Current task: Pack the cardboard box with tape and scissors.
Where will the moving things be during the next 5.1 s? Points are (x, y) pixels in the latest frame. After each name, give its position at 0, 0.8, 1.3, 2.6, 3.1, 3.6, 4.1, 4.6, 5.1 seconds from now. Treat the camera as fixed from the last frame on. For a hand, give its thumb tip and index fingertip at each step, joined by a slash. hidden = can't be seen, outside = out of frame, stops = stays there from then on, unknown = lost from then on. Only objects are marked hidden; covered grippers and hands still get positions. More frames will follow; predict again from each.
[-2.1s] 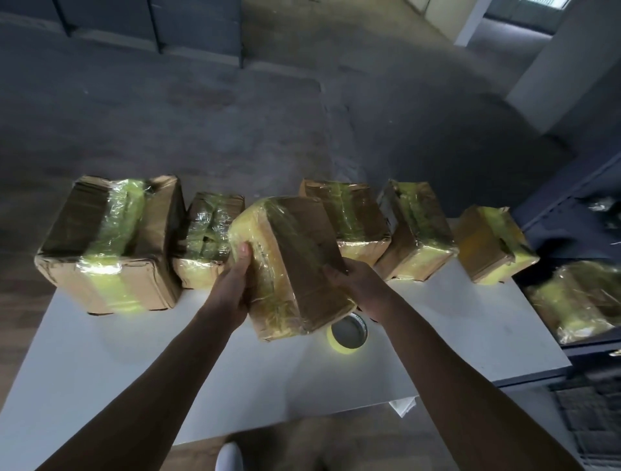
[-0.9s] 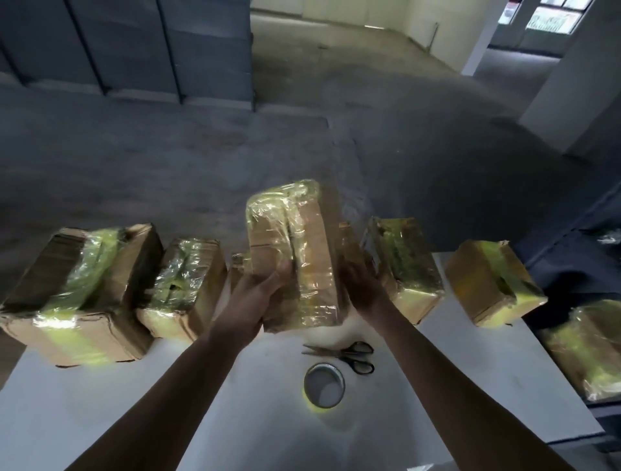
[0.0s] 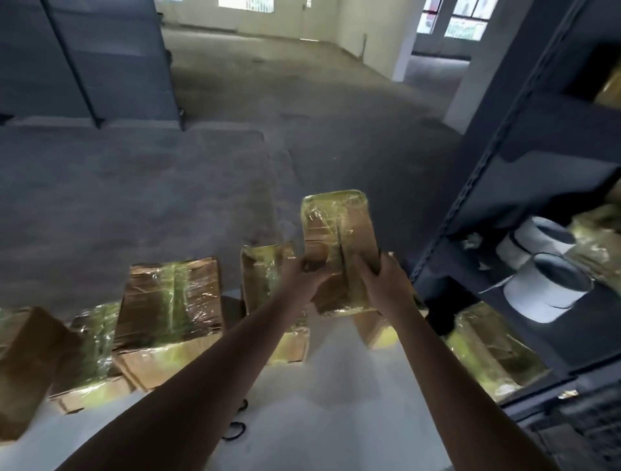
small taped cardboard box with white label: (340, 251) (340, 294) (339, 297) (335, 311) stops
oblong taped cardboard box: (272, 296) (272, 296) (272, 296) (273, 252) (236, 276) (141, 408) outside outside outside
left hand: (337, 267)/(331, 262) (337, 288)/(343, 295) (338, 284)/(337, 286) (257, 260)/(254, 269) (214, 232)/(194, 268) (112, 295)/(83, 322) outside outside outside
right hand: (354, 255)/(365, 260) (346, 279)/(353, 286) (339, 281)/(346, 265) (294, 251)/(305, 241) (233, 246)/(245, 226) (98, 350)/(106, 284) outside outside outside

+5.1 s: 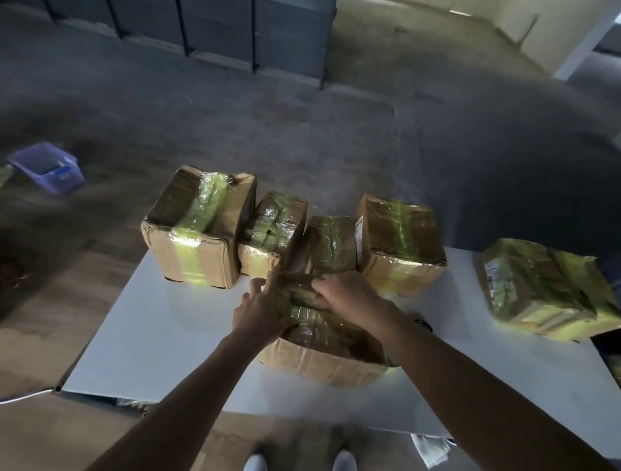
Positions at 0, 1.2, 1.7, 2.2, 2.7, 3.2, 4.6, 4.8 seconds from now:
roll of yellowish packing tape: (389, 351) (389, 351) (389, 351) (389, 351) (389, 351) (396, 349) (344, 256) (350, 247)
left hand: (297, 320)/(274, 263) (314, 352)/(319, 298) (331, 356)/(331, 279) (403, 332)/(403, 292) (409, 304)/(407, 304) (396, 297)/(395, 294) (333, 246)/(338, 230) (341, 244)/(333, 219)
right hand: (312, 298)/(318, 295) (347, 292)/(344, 295) (355, 280)/(353, 287) (396, 302)/(412, 309) (417, 325)/(417, 326) (398, 334)/(400, 328) (348, 255)/(355, 241) (358, 232)/(364, 233)

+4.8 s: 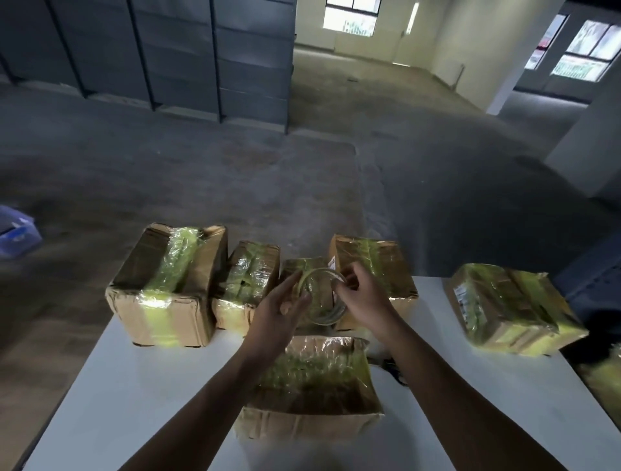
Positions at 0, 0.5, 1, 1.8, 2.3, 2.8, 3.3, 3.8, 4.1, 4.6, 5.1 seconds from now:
roll of yellowish packing tape: (322, 296) (324, 307) (321, 313) (322, 320) (323, 310) (320, 311) (317, 311) (303, 289) (315, 279) (312, 287) (315, 308)
left hand: (314, 295)/(303, 269) (332, 320)/(310, 276) (307, 298)/(320, 307) (307, 318)/(320, 315) (313, 316)/(321, 311) (313, 305)/(324, 298) (305, 301)/(319, 302) (286, 288)/(306, 288) (286, 284)/(299, 282) (291, 295)/(289, 267) (299, 308)/(297, 306)
right hand: (330, 279)/(335, 279) (319, 311)/(310, 313) (320, 295)/(309, 288) (329, 304)/(309, 286) (327, 290)/(315, 281) (322, 288)/(311, 279) (322, 291)/(311, 296) (304, 308)/(304, 299) (310, 305)/(315, 300) (314, 298)/(307, 289) (319, 297)/(306, 292)

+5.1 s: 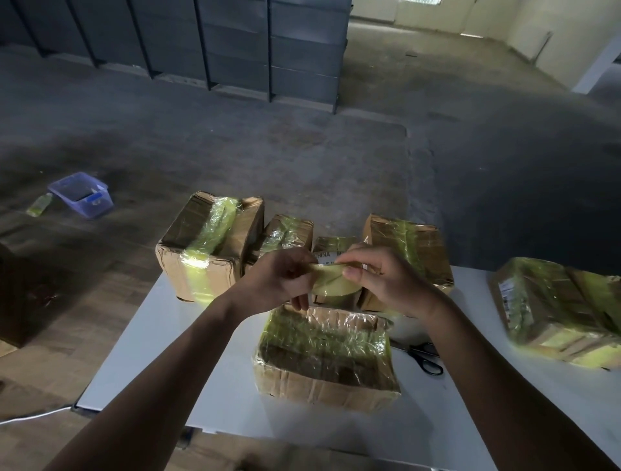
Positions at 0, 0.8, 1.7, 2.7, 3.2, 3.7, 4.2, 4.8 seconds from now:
roll of yellowish packing tape: (335, 277) (334, 281) (332, 260) (334, 252) (336, 245) (336, 247) (337, 261) (332, 262)
left hand: (321, 276)/(320, 275) (312, 274)/(320, 280) (311, 253)/(313, 260) (317, 248)/(316, 256) (315, 241)/(313, 246) (324, 252)/(314, 239) (319, 269)/(308, 263) (321, 260)/(304, 262)
right hand: (342, 268)/(329, 262) (345, 270)/(332, 266) (338, 258)/(330, 247) (344, 250)/(336, 239) (350, 238)/(342, 227) (347, 242)/(339, 228) (344, 248)/(331, 248) (338, 249)/(329, 251)

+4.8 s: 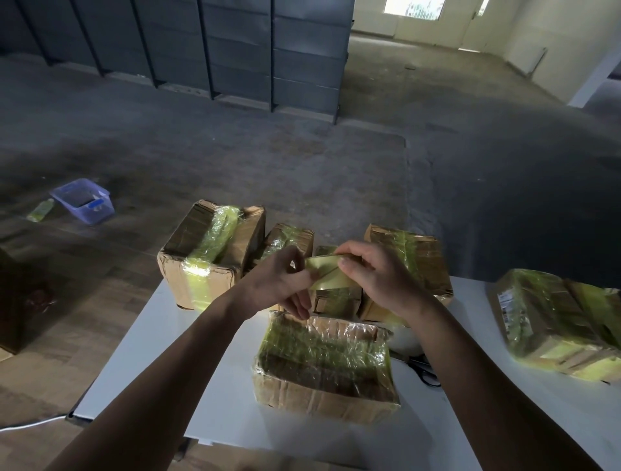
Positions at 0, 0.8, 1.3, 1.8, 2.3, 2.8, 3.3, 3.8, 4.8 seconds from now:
roll of yellowish packing tape: (332, 272) (332, 269) (333, 255) (336, 259) (333, 261) (336, 264) stops
left hand: (321, 270)/(305, 271) (320, 269)/(306, 271) (312, 263)/(315, 272) (322, 256)/(318, 268) (317, 264)/(317, 272) (313, 266)/(314, 272) (325, 269)/(318, 277) (317, 273)/(315, 289) (325, 273)/(317, 282)
right hand: (338, 259)/(329, 261) (339, 256)/(330, 255) (336, 259)/(332, 251) (344, 249)/(339, 242) (341, 252)/(337, 244) stops

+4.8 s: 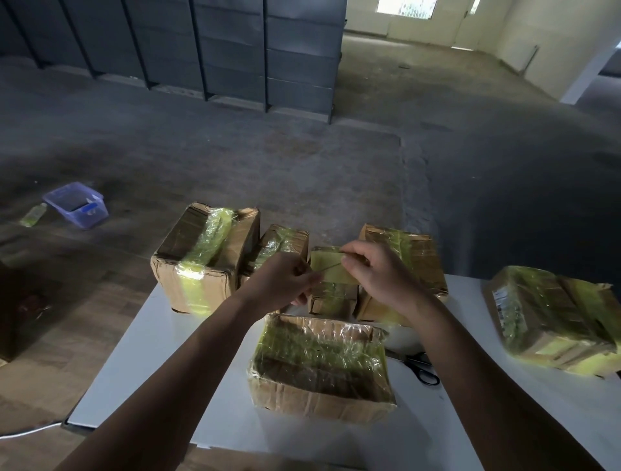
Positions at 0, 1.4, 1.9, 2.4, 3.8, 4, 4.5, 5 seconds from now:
roll of yellowish packing tape: (333, 266) (336, 267) (335, 268) (337, 271) (331, 281) (329, 286) (320, 323) (300, 330)
left hand: (319, 275)/(311, 284) (311, 256)/(312, 266) (310, 256)/(307, 263) (302, 265)/(303, 264) (295, 270)/(299, 278) (291, 275)/(294, 283) (265, 307)/(270, 316) (245, 325)/(246, 331)
right hand: (340, 254)/(332, 250) (342, 251)/(333, 249) (354, 248)/(335, 251) (345, 280)/(337, 264) (340, 292)/(348, 276) (340, 297)/(344, 276) (333, 332)/(329, 315) (299, 337)/(288, 309)

